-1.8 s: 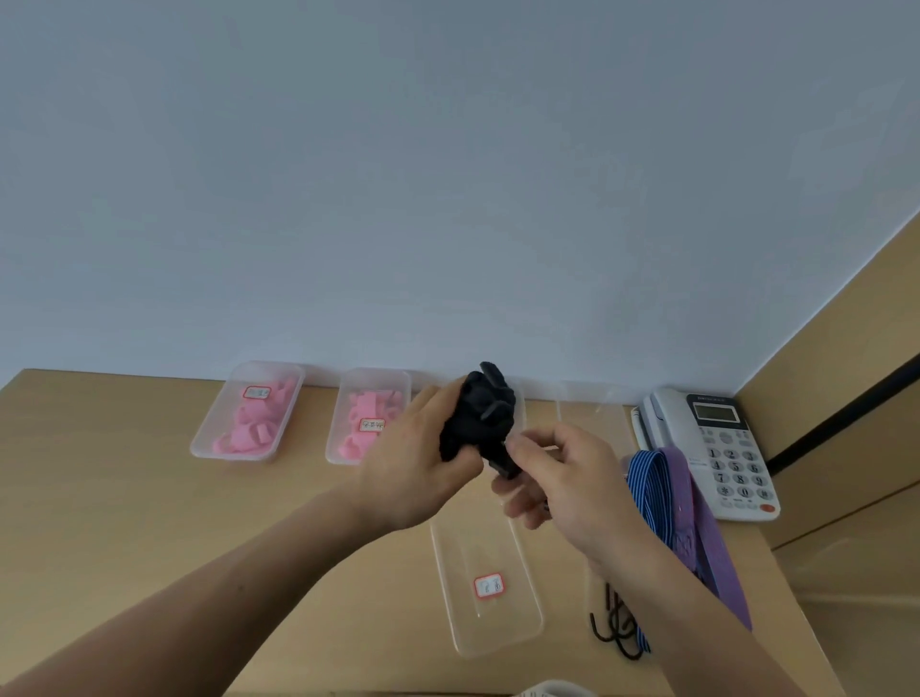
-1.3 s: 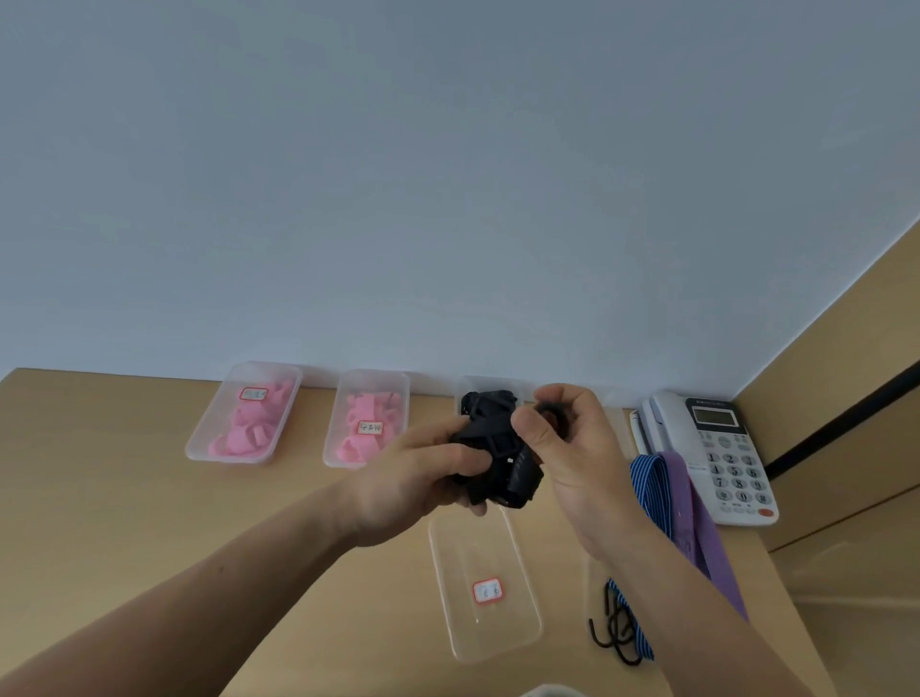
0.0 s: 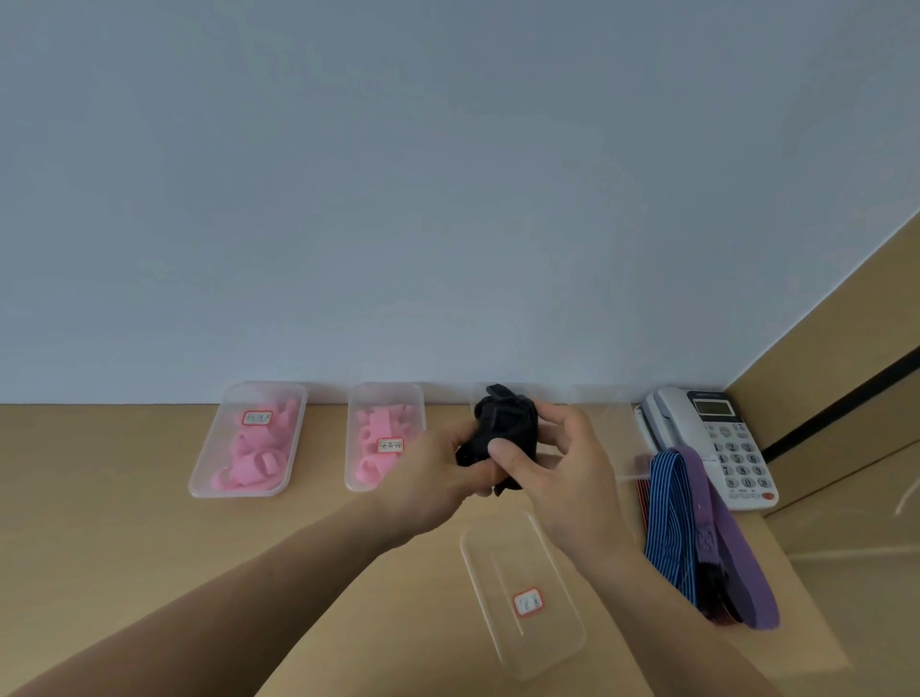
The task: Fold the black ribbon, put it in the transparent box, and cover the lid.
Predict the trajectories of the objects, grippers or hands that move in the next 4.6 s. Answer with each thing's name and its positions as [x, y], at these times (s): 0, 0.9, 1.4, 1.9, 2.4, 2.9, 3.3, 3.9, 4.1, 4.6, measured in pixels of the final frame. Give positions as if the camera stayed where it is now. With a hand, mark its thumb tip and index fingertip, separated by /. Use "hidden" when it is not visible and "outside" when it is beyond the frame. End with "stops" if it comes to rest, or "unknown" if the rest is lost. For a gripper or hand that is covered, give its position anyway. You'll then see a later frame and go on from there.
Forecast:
black ribbon with hooks: [502, 433] [522, 422] [512, 452] [513, 456] [518, 453] [519, 454] [527, 458] stops
transparent lid with label: [523, 592] [523, 592] [523, 592] [523, 592] [523, 592] [523, 592] [523, 592] [518, 589] [517, 587] [510, 556]
left hand: [506, 462]/[513, 447] [483, 444]/[471, 419] [480, 452]/[470, 425] [484, 450]/[468, 417] [507, 446]/[495, 420] [509, 446]/[497, 415] [508, 480]/[501, 446] [481, 563]/[483, 524] [479, 558]/[480, 519] [472, 535]/[458, 503]
right hand: [495, 446]/[524, 408] [523, 439]/[513, 399] [521, 460]/[493, 432] [520, 455]/[503, 430] [530, 461]/[524, 445] [537, 458]/[526, 453] [536, 506]/[528, 491] [504, 594]/[547, 560] [504, 596]/[551, 555] [526, 531]/[537, 512]

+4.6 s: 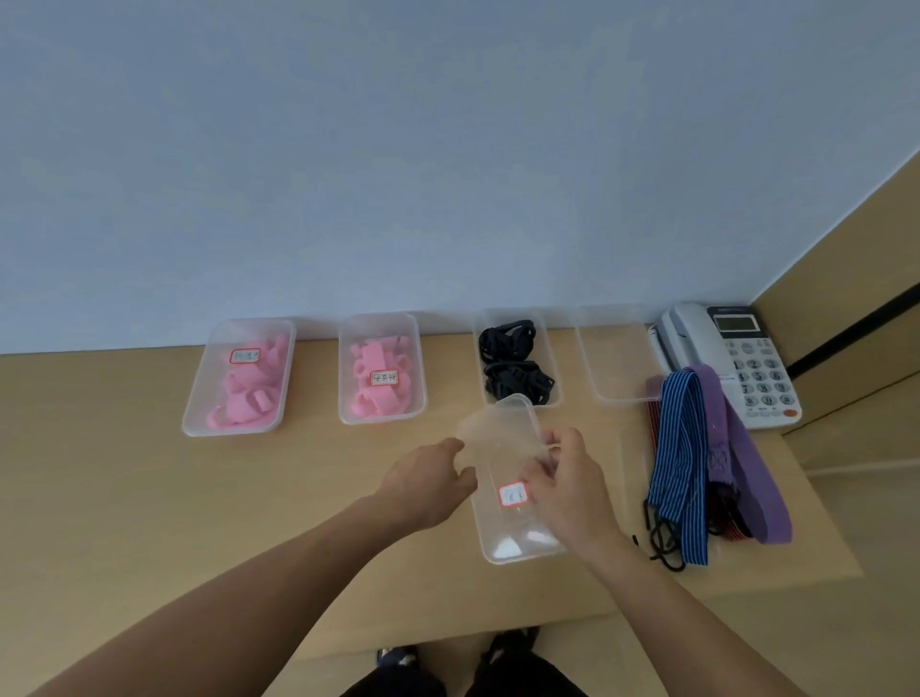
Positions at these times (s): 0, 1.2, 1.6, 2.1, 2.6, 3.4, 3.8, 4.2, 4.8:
transparent lid with label: [510, 481] [514, 365] [516, 365] [521, 362] [522, 364] [520, 357] stops
left hand: [470, 463]/[457, 433] [474, 347]/[473, 351] [489, 338]/[477, 311] [535, 349]/[502, 307] [535, 350]/[503, 311] [529, 352]/[511, 314] [532, 350]/[512, 318] [545, 359]/[522, 318] [555, 353]/[542, 314]
right hand: [525, 456]/[537, 437] [552, 330]/[552, 336] [553, 331]/[551, 341] [548, 335]/[546, 344] [544, 312]/[537, 324] [551, 374]/[549, 384] [557, 397]/[556, 381] [557, 395]/[552, 387] [597, 371]/[588, 369]

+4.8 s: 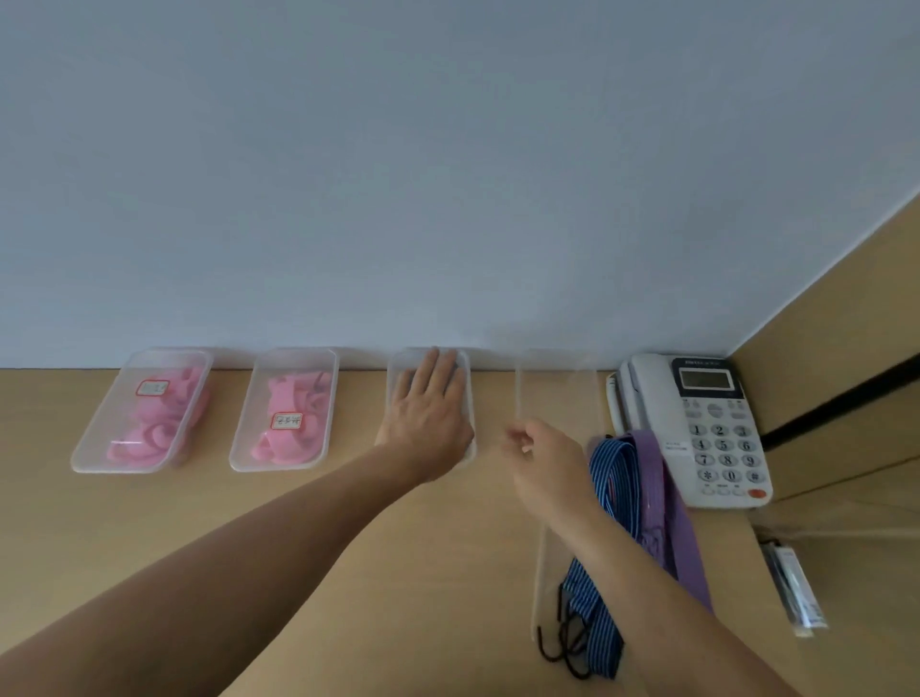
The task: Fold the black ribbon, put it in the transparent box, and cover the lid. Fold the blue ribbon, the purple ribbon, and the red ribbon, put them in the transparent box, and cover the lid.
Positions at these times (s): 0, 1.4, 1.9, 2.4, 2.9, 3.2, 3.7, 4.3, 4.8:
blue striped ribbon with hooks: [607, 532] [601, 517] [605, 518] [621, 554] [686, 563] [719, 578] [697, 571] [681, 542] [704, 528]
left hand: [467, 408]/[461, 361] [543, 569]/[539, 547] [538, 568]/[535, 549] [586, 553]/[589, 565] [716, 453]/[726, 473] [749, 443]/[714, 484] [754, 456]/[746, 475] [714, 446]/[726, 470] [690, 452]/[719, 419]
right hand: [504, 435]/[501, 429] [579, 573]/[575, 566] [582, 567]/[573, 556] [598, 516]/[587, 511] [779, 503]/[690, 459] [792, 540]/[749, 483] [783, 508]/[738, 503] [753, 493]/[713, 521] [814, 444]/[709, 473]

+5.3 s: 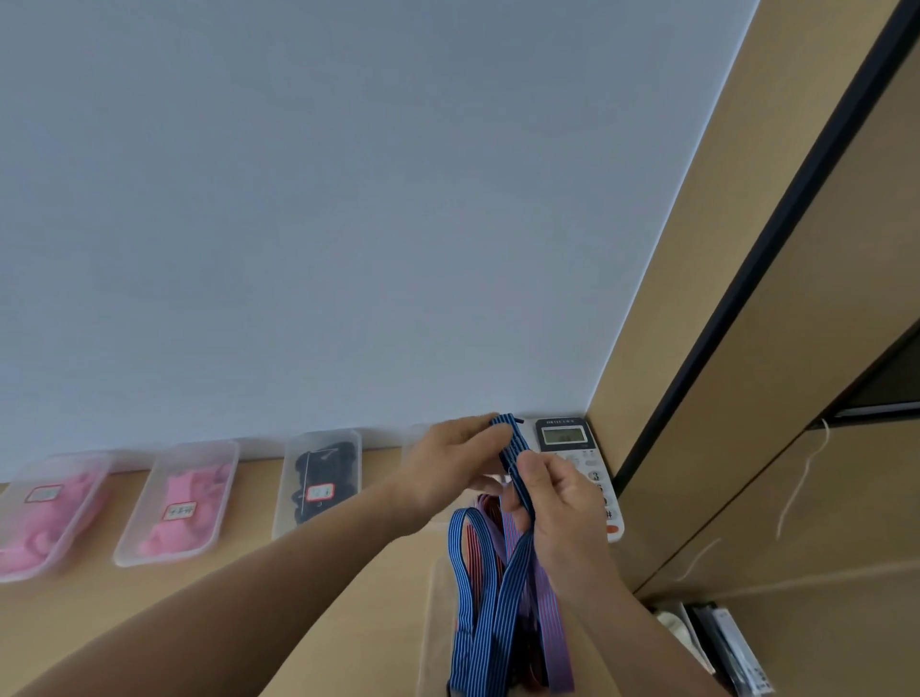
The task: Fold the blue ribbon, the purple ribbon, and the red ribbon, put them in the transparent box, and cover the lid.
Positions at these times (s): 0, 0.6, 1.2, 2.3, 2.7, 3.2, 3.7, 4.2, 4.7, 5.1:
blue striped ribbon with hooks: [510, 525] [514, 496] [527, 490] [525, 513] [524, 524] [516, 518] [506, 562] [506, 566] [502, 521] [498, 509]
left hand: [508, 433]/[523, 454] [495, 435]/[500, 430] [493, 440]/[503, 401] [506, 466]/[511, 447] [485, 478]/[514, 445] [510, 497]/[519, 504] [495, 540]/[493, 509] [469, 523]/[494, 509] [508, 516]/[509, 508] [494, 496]/[496, 453]
right hand: [524, 454]/[505, 476] [523, 449]/[509, 502] [535, 442]/[513, 482] [536, 451]/[505, 511] [517, 462]/[501, 499] [517, 518]/[508, 549] [517, 534]/[498, 597] [507, 535]/[488, 564] [504, 536]/[503, 549] [514, 518]/[499, 552]

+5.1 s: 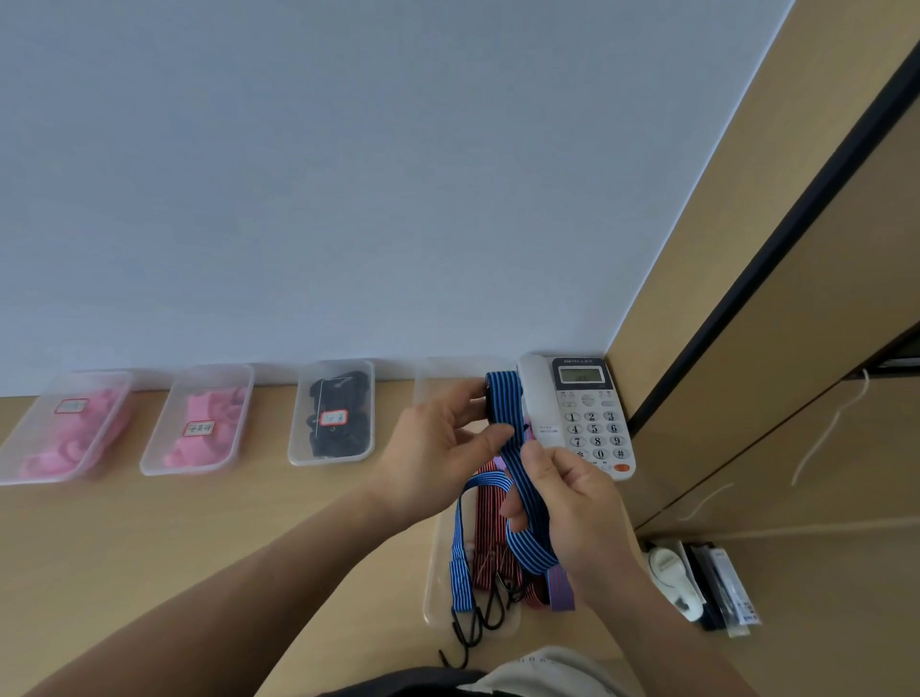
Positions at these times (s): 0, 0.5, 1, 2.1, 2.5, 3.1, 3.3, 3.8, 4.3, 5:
blue striped ribbon with hooks: [510, 438] [523, 453] [519, 420] [504, 403] [520, 428] [511, 417] [508, 410] [500, 412] [522, 444] [517, 404]
left hand: [507, 425]/[512, 382] [502, 411]/[515, 383] [496, 408]/[515, 395] [502, 396]/[519, 395] [506, 421]/[517, 380] [512, 405]/[522, 445] [510, 413]/[524, 419] [500, 410]/[510, 390] [500, 434]/[522, 379] [516, 404]/[527, 389]
right hand: [527, 447]/[509, 480] [541, 427]/[494, 454] [517, 421]/[498, 444] [524, 421]/[511, 474] [546, 402]/[495, 453] [513, 438]/[501, 470] [514, 441]/[493, 469] [522, 440]/[498, 479] [531, 423]/[498, 473] [524, 436]/[504, 478]

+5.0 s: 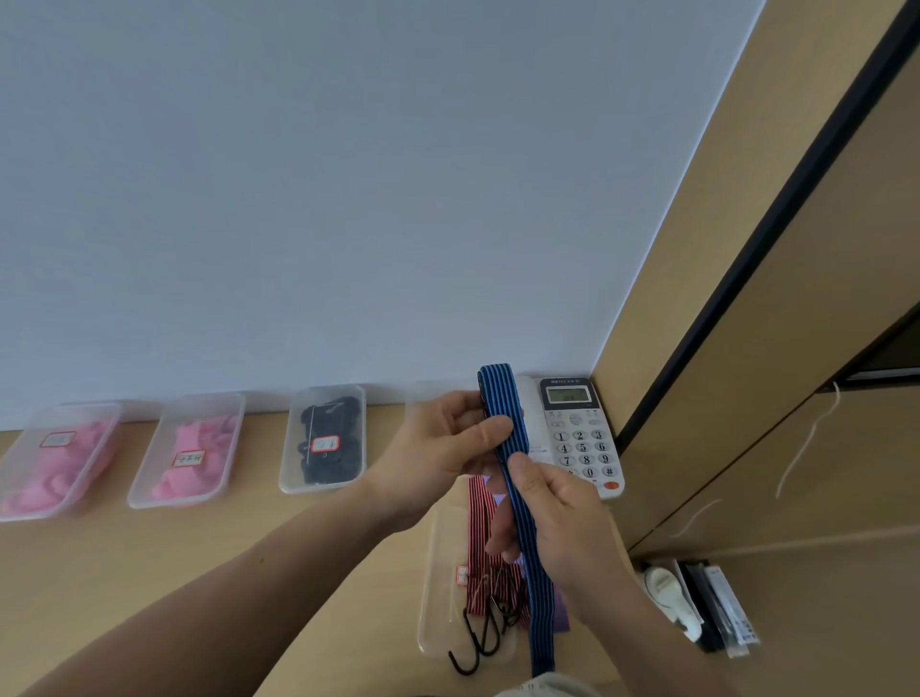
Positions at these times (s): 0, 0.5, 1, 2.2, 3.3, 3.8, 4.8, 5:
blue striped ribbon with hooks: [505, 424] [514, 441] [512, 439] [514, 457] [497, 413] [508, 435] [487, 422] [481, 419]
left hand: [504, 424]/[514, 410] [503, 447]/[517, 402] [494, 432]/[492, 374] [489, 445]/[507, 399] [499, 426]/[489, 377] [493, 442]/[505, 389] [484, 445]/[472, 392] [478, 442]/[466, 369]
right hand: [512, 455]/[494, 497] [529, 421]/[498, 488] [511, 435]/[497, 477] [521, 433]/[494, 477] [518, 448]/[506, 486] [543, 423]/[488, 466] [492, 472]/[488, 442] [493, 453]/[497, 440]

